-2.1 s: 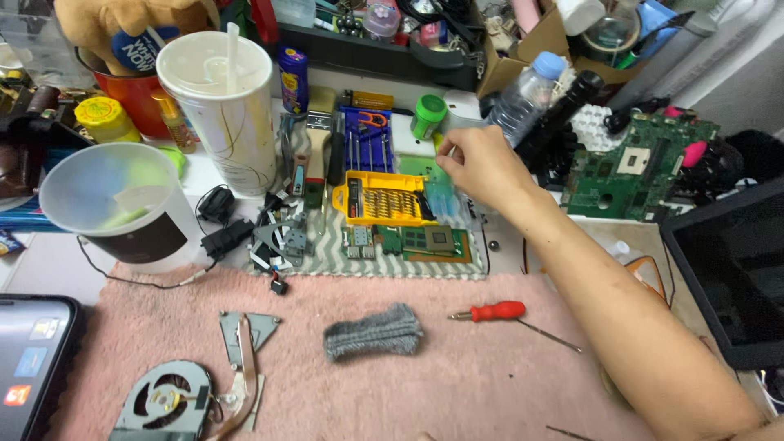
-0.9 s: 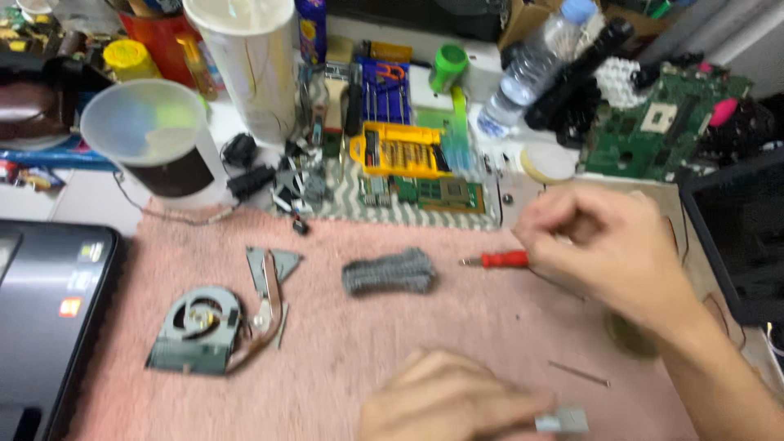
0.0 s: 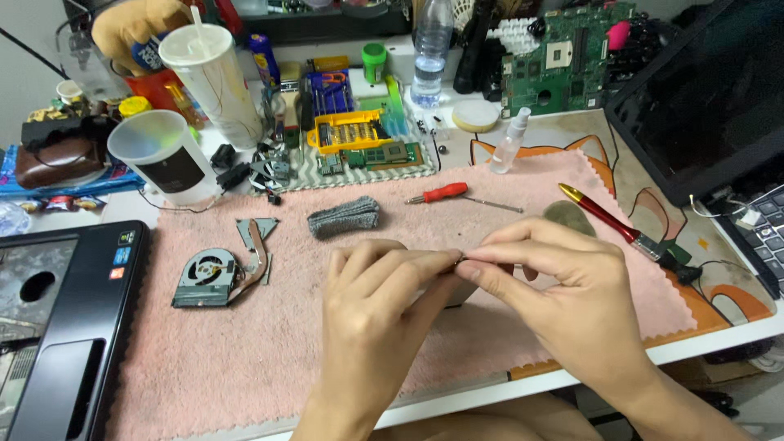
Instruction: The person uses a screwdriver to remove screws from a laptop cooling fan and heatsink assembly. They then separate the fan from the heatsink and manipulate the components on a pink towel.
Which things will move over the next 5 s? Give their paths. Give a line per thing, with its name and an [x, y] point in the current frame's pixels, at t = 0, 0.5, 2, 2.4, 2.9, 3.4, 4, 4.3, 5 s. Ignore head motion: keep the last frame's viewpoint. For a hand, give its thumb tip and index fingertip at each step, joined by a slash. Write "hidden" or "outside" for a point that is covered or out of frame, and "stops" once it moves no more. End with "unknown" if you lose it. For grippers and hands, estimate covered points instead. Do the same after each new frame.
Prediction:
silver laptop optical drive: [456, 292] [451, 290] [457, 262] stops
right hand: [464, 269]/[464, 256] [464, 270]/[465, 265] [480, 272]/[479, 264] [481, 277]/[473, 268] [484, 276]/[469, 262] [490, 270]/[478, 254] [485, 274]/[481, 259] [487, 277]/[481, 256] [484, 278]/[485, 253]

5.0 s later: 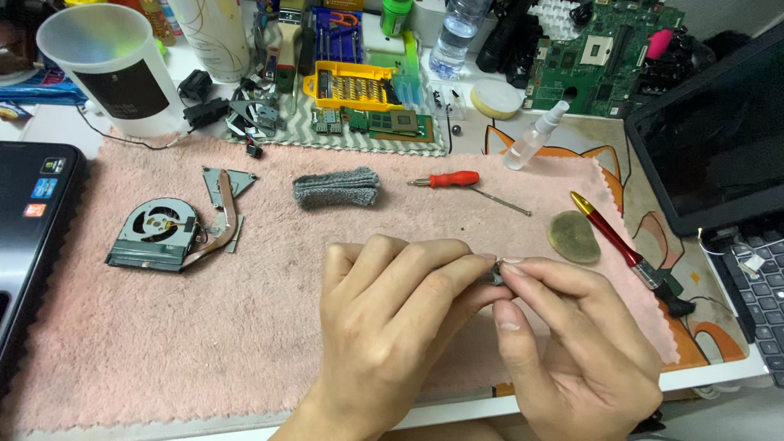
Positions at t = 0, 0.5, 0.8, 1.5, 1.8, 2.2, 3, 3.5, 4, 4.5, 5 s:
silver laptop optical drive: [490, 277] [486, 272] [485, 272] [469, 273] [471, 271] [469, 269] [467, 269] [465, 272] [469, 274] [461, 260] [459, 256]
red-handled screwdriver: [448, 179] [448, 179] [448, 179] [448, 179] [448, 179] [448, 179] [448, 179] [454, 178] [495, 140] [592, 181] [539, 187]
small black screw: [497, 269] [496, 269] [496, 268] hidden hidden hidden [481, 263] [483, 264] [482, 264] [479, 249] [476, 246]
left hand: [500, 282]/[482, 268] [498, 277]/[484, 256] [498, 278]/[488, 247] [488, 271]/[479, 251] [492, 268]/[477, 250] [487, 261]/[473, 255] [491, 262]/[470, 253] [495, 269]/[475, 254] [488, 265]/[472, 249] [493, 259]/[467, 242] [491, 258]/[466, 240]
right hand: [506, 298]/[513, 269] [520, 286]/[513, 269] [518, 283]/[513, 273] [520, 278]/[503, 269] [516, 279]/[498, 266] [511, 278]/[493, 266] [518, 274]/[499, 260] [473, 184]/[463, 163] [493, 147]/[480, 127] [606, 178]/[589, 112] [553, 197]/[527, 114]

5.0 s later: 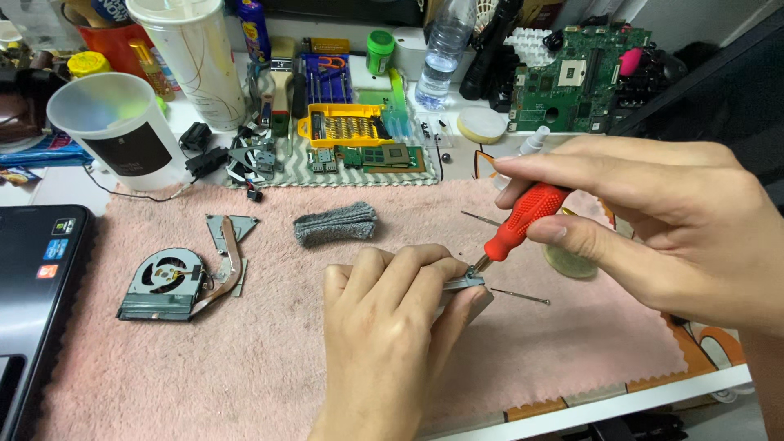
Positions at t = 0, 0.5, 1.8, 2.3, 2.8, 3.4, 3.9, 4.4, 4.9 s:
silver laptop optical drive: [456, 285] [456, 287] [461, 291] [464, 293] [465, 294] [464, 293] [468, 296] stops
red-handled screwdriver: [519, 223] [514, 223] [514, 223] [514, 226] [513, 234] [507, 230] [513, 230] [515, 241] [512, 234]
right hand: [535, 228]/[503, 155] [515, 241]/[498, 158] [560, 209]/[538, 174] [556, 210]/[532, 169] [528, 218]/[545, 183] [547, 208]/[528, 182] [548, 219]/[536, 190] [513, 228]/[545, 192] [535, 225]/[519, 190]

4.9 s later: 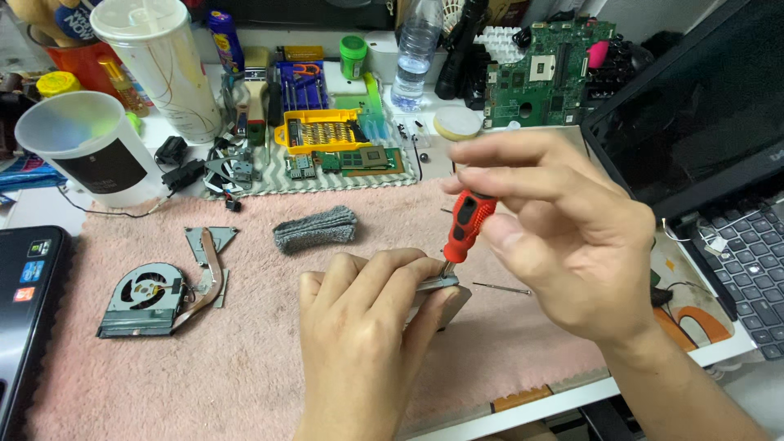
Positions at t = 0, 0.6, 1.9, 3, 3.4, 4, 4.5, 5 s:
silver laptop optical drive: [439, 290] [440, 292] [434, 288] [433, 285] [431, 283] [428, 278] [434, 281] [393, 278]
red-handled screwdriver: [466, 227] [471, 231] [470, 261] [489, 236] [489, 249] [494, 247] [499, 245] [504, 282]
left hand: [457, 284]/[439, 266] [460, 286]/[439, 269] [458, 290]/[433, 264] [454, 280]/[427, 273] [449, 277]/[425, 273] [443, 274]/[421, 270] [458, 285]/[428, 273] [354, 232]/[349, 243]
right hand: [489, 217]/[471, 184] [468, 226]/[488, 194] [474, 272]/[456, 255] [453, 275]/[470, 250] [473, 264]/[491, 258] unknown

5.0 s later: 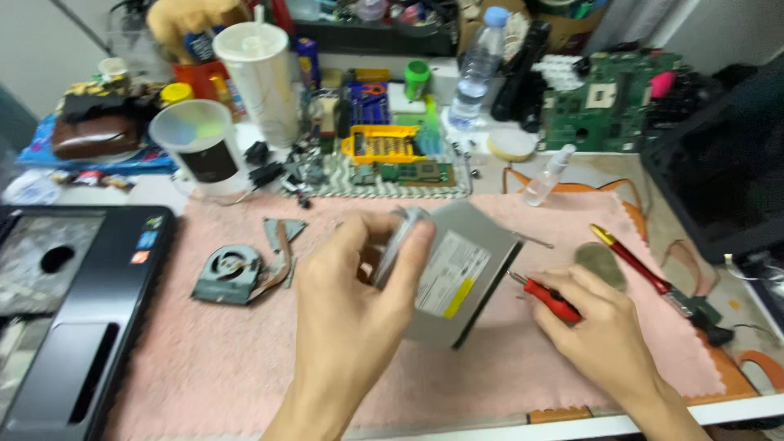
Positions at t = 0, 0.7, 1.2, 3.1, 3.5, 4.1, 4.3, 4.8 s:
silver laptop optical drive: [451, 274] [437, 296] [429, 290] [599, 180] [601, 175] [597, 179] stops
red-handled screwdriver: [549, 299] [530, 307] stops
laptop cooling fan with heatsink: [245, 267] [245, 267] [245, 267] [245, 267] [245, 267] [244, 260] [233, 257] [365, 238]
left hand: [423, 231]/[414, 241] [393, 318]/[380, 314] [390, 318]/[373, 315] unknown
right hand: [536, 300]/[532, 279] [433, 349]/[427, 332] [414, 346]/[416, 340] [652, 174]/[633, 181] [640, 194]/[637, 185] [452, 285]/[447, 277] [468, 286]/[462, 278] [483, 297]/[479, 252]

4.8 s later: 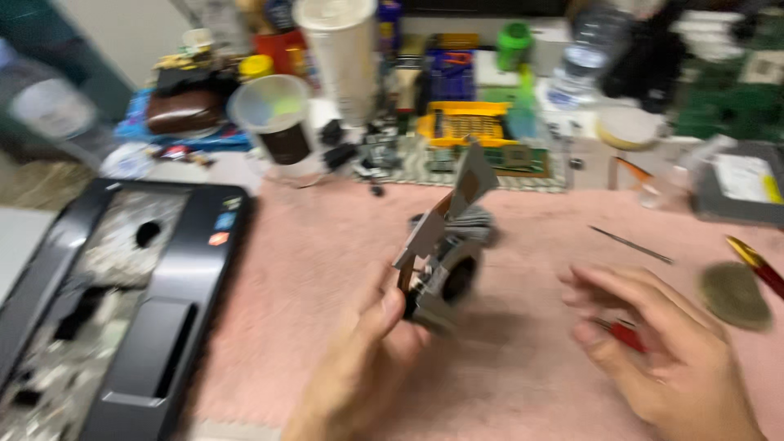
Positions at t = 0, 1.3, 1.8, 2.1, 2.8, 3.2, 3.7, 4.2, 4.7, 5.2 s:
laptop cooling fan with heatsink: [443, 255] [504, 316] [504, 320] [504, 323] [510, 301] [508, 302] [505, 309] stops
thin metal precision screwdriver: [639, 329] [639, 329] [639, 329] [639, 329] [639, 329] [639, 329] [639, 329] [639, 329] [641, 331] [637, 284]
tiny dark screw: [578, 270] [578, 270] [578, 270] [578, 270] [577, 275] [585, 276] [602, 282] [575, 279] [546, 275] [517, 272]
left hand: [400, 294]/[427, 244] [520, 389]/[508, 356] [530, 371]/[529, 308] [522, 353]/[516, 311] [532, 334]/[523, 279] [531, 334]/[521, 282] [534, 281]/[537, 271] [621, 260]/[633, 246] [550, 265]/[550, 263] [519, 267]/[513, 264]
right hand: [580, 329]/[578, 273] [535, 371]/[548, 298] [611, 326]/[603, 299] [618, 316]/[616, 296] [584, 276]/[581, 274] [590, 276]/[591, 271] [616, 268]/[606, 274] [620, 271]/[611, 275] [670, 334]/[678, 337] [661, 298]/[655, 286]

